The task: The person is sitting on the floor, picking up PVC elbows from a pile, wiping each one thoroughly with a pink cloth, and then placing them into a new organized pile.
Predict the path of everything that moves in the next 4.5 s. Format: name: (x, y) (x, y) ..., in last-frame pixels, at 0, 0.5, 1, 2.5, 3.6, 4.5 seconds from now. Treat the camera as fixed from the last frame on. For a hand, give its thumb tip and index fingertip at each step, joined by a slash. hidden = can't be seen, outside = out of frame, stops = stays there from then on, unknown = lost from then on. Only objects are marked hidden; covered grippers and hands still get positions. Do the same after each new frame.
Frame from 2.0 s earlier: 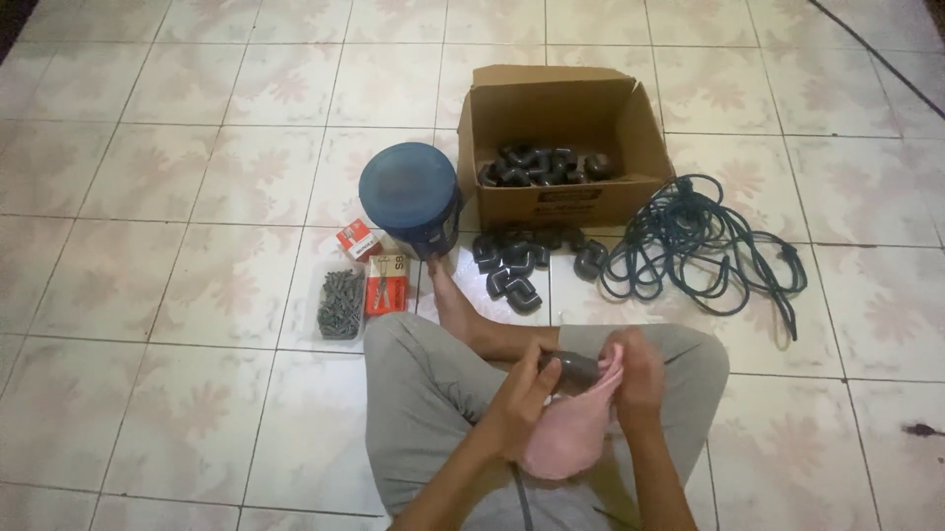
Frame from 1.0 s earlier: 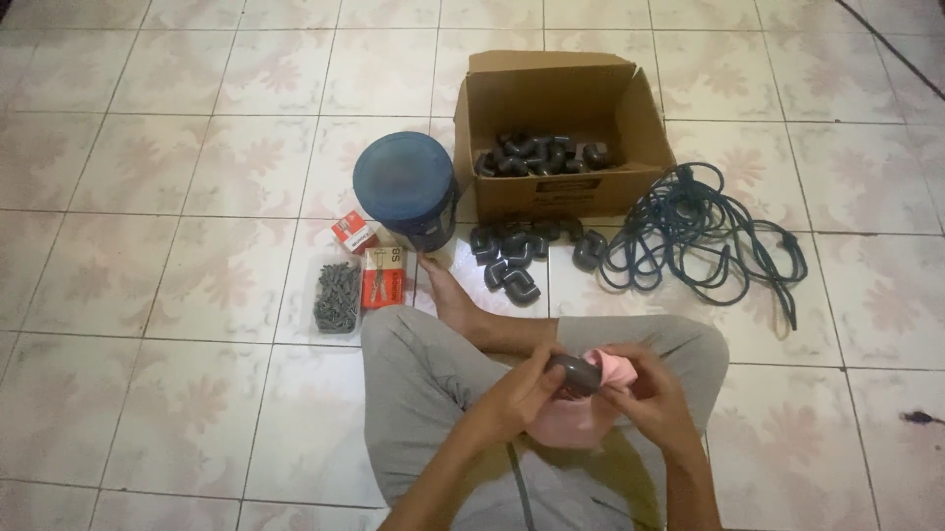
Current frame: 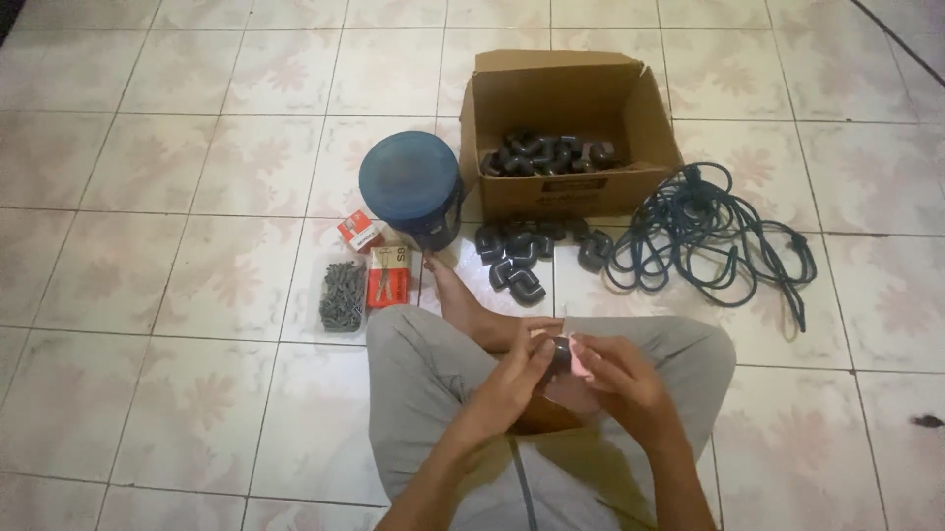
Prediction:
pink cloth: (573, 383) (595, 372) (592, 419) (581, 375) (563, 411) (567, 400)
dark gray PVC elbow: (557, 355) (538, 336) (556, 379) (552, 358) (568, 361) (555, 357)
left hand: (543, 341)/(560, 325) (535, 343)/(544, 317) (584, 396)/(579, 360) (564, 370)/(565, 341) (569, 390)/(566, 339) (560, 374)/(557, 343)
right hand: (581, 383)/(575, 351) (646, 358)/(650, 342) (599, 370)/(644, 329) (585, 372)/(584, 323) (586, 343)/(577, 340) (583, 349)/(583, 337)

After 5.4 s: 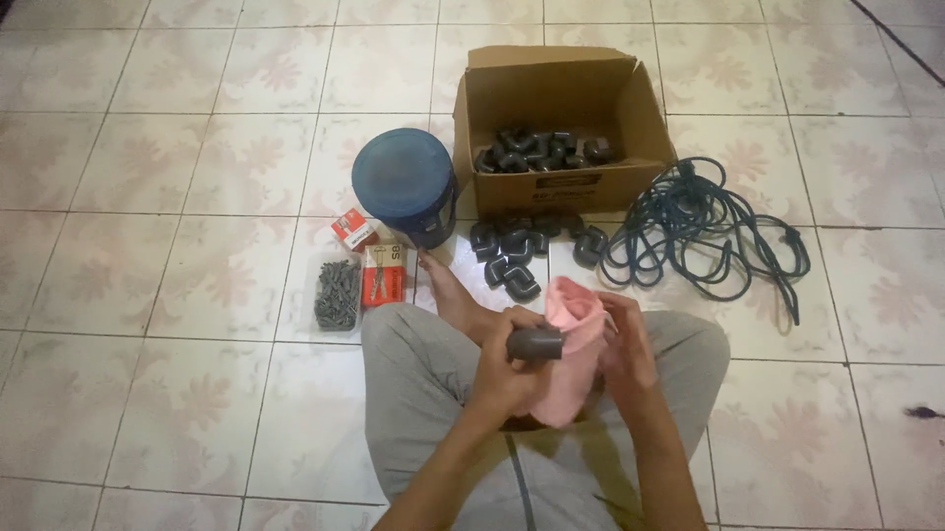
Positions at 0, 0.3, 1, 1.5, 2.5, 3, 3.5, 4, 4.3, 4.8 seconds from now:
pink cloth: (570, 351) (566, 371) (578, 371) (597, 330) (574, 328) (578, 330) (559, 341) (577, 372) (573, 378) (577, 394)
dark gray PVC elbow: (534, 344) (531, 350) (541, 340) (547, 328) (554, 349) (546, 340) (549, 337) (555, 340) (559, 334) (566, 349)
left hand: (558, 356)/(541, 340) (555, 372)/(538, 346) (559, 352)/(539, 334) (564, 343)/(542, 327) (561, 361)/(572, 340) (564, 355)/(553, 329) (556, 353)/(575, 336) (562, 350)/(558, 327) (545, 336)/(558, 325) (552, 348)/(559, 354)
right hand: (639, 314)/(604, 294) (605, 338)/(570, 338) (544, 366)/(550, 335) (616, 359)/(619, 341) (592, 327)/(574, 321) (598, 322)/(601, 306) (562, 337)/(550, 315) (582, 333)/(585, 325) (593, 337)/(573, 328) (575, 380)/(570, 355)

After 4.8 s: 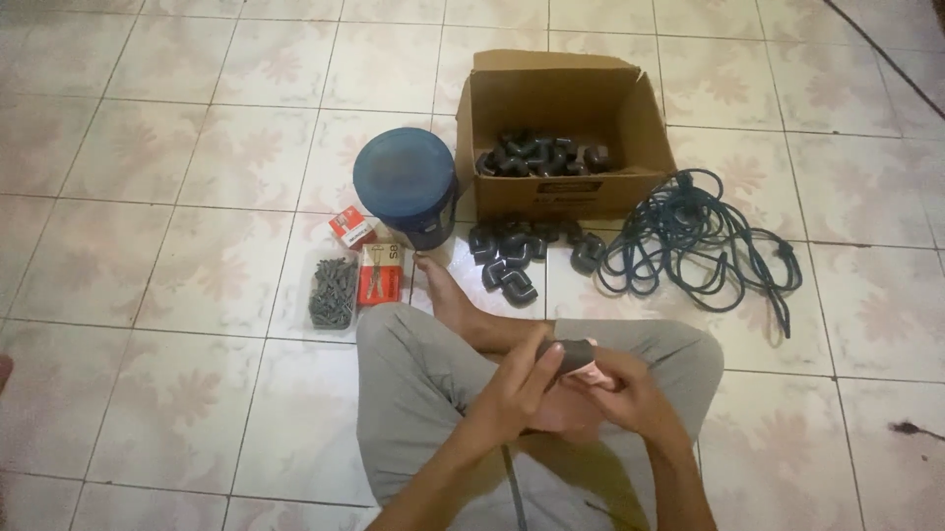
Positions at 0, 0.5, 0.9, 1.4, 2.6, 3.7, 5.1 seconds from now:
pink cloth: (576, 400) (584, 373) (603, 332) (594, 356) (576, 417) (601, 342) (597, 364)
dark gray PVC elbow: (569, 355) (560, 345) (572, 369) (546, 340) (566, 366) (570, 337) (554, 339)
left hand: (555, 354)/(562, 359) (552, 346)/(562, 345) (574, 371)/(564, 375) (548, 341)/(552, 336) (576, 387)/(566, 344) (582, 378)/(570, 314) (555, 354)/(556, 319)
right hand: (574, 386)/(570, 361) (569, 373)/(588, 356) (608, 331)/(599, 310) (585, 369)/(602, 336) (580, 330)/(574, 350) (625, 345)/(604, 345) (581, 390)/(584, 338)

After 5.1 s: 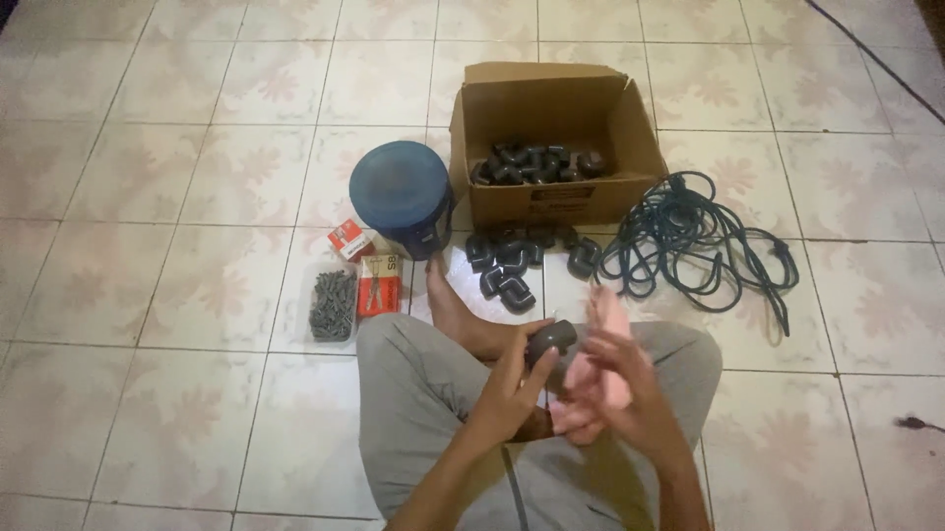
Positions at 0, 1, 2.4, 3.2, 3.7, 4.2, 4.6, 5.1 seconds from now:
pink cloth: (600, 369) (571, 373) stops
dark gray PVC elbow: (551, 342) (560, 297) (518, 156) hidden hidden hidden hidden hidden
dark gray PVC elbow: (517, 301) (517, 301) (517, 301) (519, 296) (551, 296) (571, 328) (567, 340) (545, 324)
left hand: (553, 357)/(552, 323) (560, 321)/(549, 266) (512, 167)/(512, 154) (518, 310)/(525, 300) (510, 327)/(510, 301) (565, 377)/(549, 309) (576, 393)/(551, 319) (516, 374)/(531, 310)
right hand: (580, 393)/(582, 341) (555, 322)/(570, 269) (522, 173)/(523, 149) (514, 308)/(518, 278) (548, 306)/(549, 300) (587, 378)/(589, 308) (567, 372)/(579, 313) (536, 400)/(555, 342)

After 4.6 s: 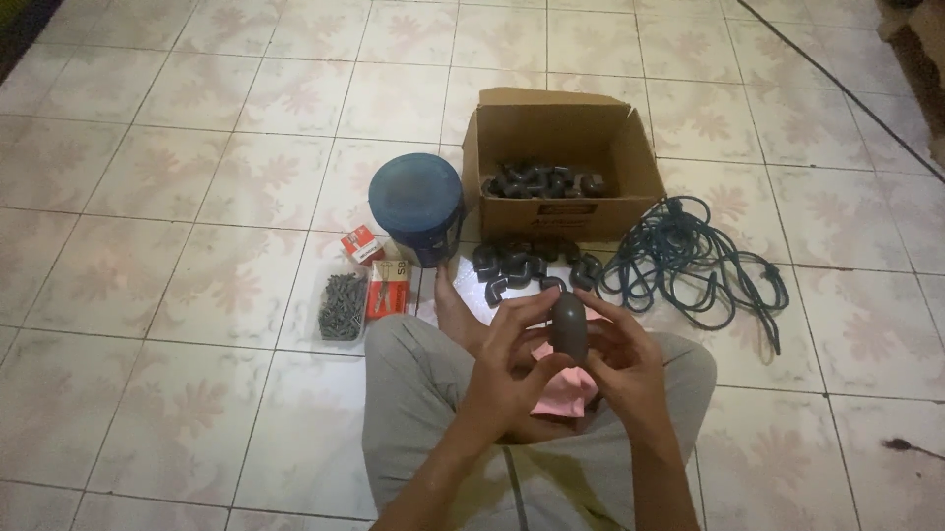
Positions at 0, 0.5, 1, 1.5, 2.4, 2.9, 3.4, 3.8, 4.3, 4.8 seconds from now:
pink cloth: (564, 385) (564, 385) (564, 385) (564, 385) (567, 368) (634, 391) (618, 404) (566, 358) (577, 366) (578, 380)
dark gray PVC elbow: (569, 327) (548, 313) (548, 332) (542, 334) (535, 329) (546, 338) (575, 357) (562, 358) (551, 352) (564, 338)
left hand: (579, 359)/(558, 294) (523, 349)/(540, 287) (540, 335)/(552, 294) (558, 357)/(550, 299) (557, 351)/(544, 293) (561, 365)/(554, 302) (575, 372)/(591, 319) (567, 372)/(585, 334) (545, 372)/(569, 321) (564, 359)/(557, 320)
right hand: (569, 352)/(581, 297) (540, 379)/(559, 323) (564, 358)/(572, 336) (573, 343)/(576, 326) (595, 360)/(608, 346) (712, 385)/(732, 371) (671, 395)/(656, 383) (570, 370)/(598, 328) (571, 363)/(620, 337) (581, 359)/(595, 341)

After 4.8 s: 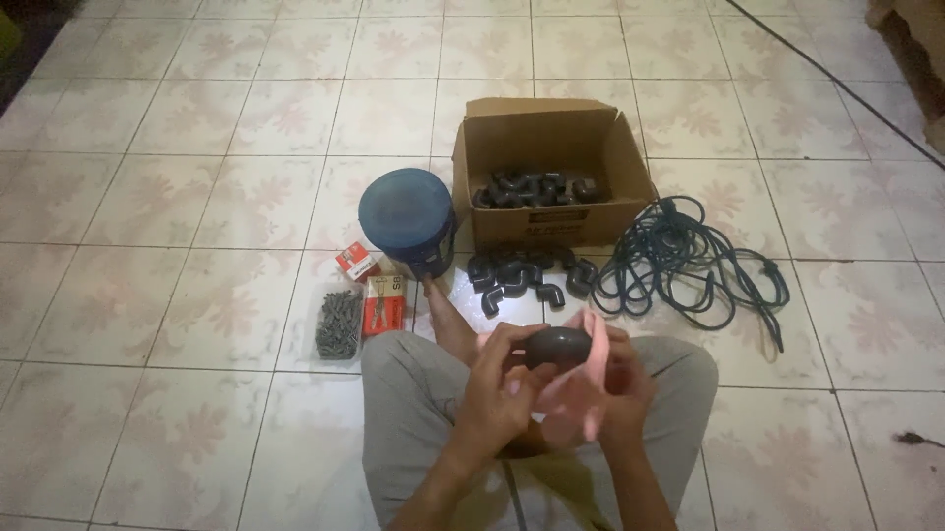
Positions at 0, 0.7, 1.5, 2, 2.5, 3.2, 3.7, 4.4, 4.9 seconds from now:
pink cloth: (579, 386) (566, 408) (538, 422) (549, 393) (543, 404) (564, 354) (562, 368) (565, 427) (588, 443)
dark gray PVC elbow: (558, 348) (559, 359) (532, 351) (540, 354) (543, 348) (527, 361) (544, 369) (554, 379) (565, 410)
left hand: (556, 374)/(548, 334) (552, 390)/(553, 350) (515, 370)/(519, 336) (511, 352)/(533, 333) (538, 376)/(527, 333) (531, 369)/(522, 345) (556, 391)/(555, 351) (567, 394)/(565, 364) (566, 416)/(578, 394)
right hand: (576, 369)/(590, 351) (565, 394)/(574, 369) (542, 389)/(540, 379) (544, 378)/(551, 353) (556, 367)/(560, 339) (582, 393)/(571, 369) (573, 389)/(578, 345) (583, 370)/(568, 374) (581, 428)/(569, 403)

